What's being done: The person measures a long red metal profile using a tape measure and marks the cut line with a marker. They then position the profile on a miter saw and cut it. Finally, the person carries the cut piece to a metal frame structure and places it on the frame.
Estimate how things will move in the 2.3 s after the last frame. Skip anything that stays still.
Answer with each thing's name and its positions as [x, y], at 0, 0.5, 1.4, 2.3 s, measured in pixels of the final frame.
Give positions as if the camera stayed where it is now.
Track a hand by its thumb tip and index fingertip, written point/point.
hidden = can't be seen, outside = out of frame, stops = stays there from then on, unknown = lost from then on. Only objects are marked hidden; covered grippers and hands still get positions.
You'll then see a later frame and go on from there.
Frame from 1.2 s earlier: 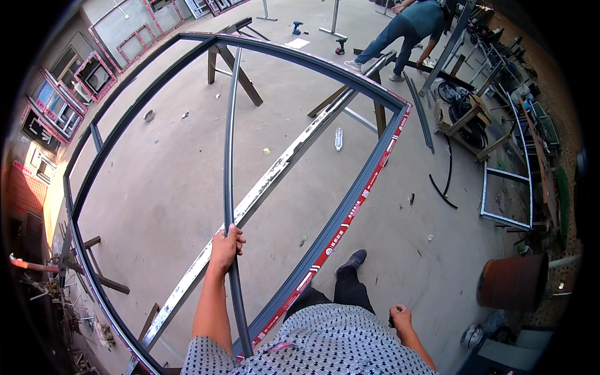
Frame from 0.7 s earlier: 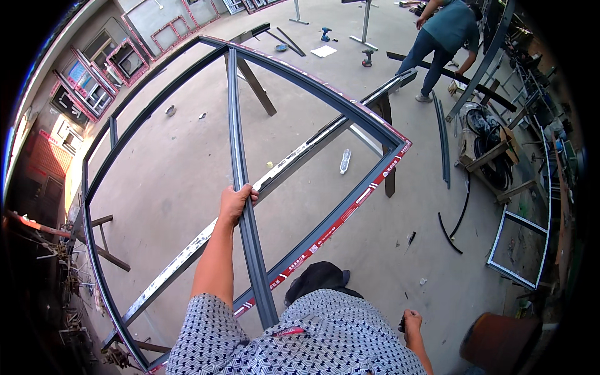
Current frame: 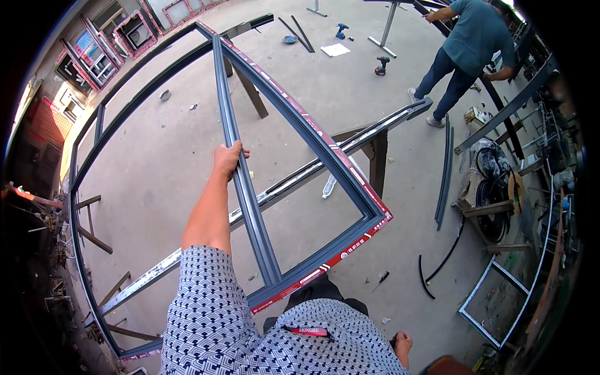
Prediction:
long dark gray metal profile: [236, 157] [264, 143] [294, 155] [304, 154]
small dark tape measure: [395, 344] [407, 327] [401, 332] [396, 327]
left hand: [239, 143]/[239, 148] [267, 128]/[268, 136] [289, 126]/[288, 137] [306, 137]/[305, 144]
right hand: [394, 336]/[394, 333] [408, 316]/[408, 315] [404, 321]/[404, 321] [398, 314]/[396, 316]

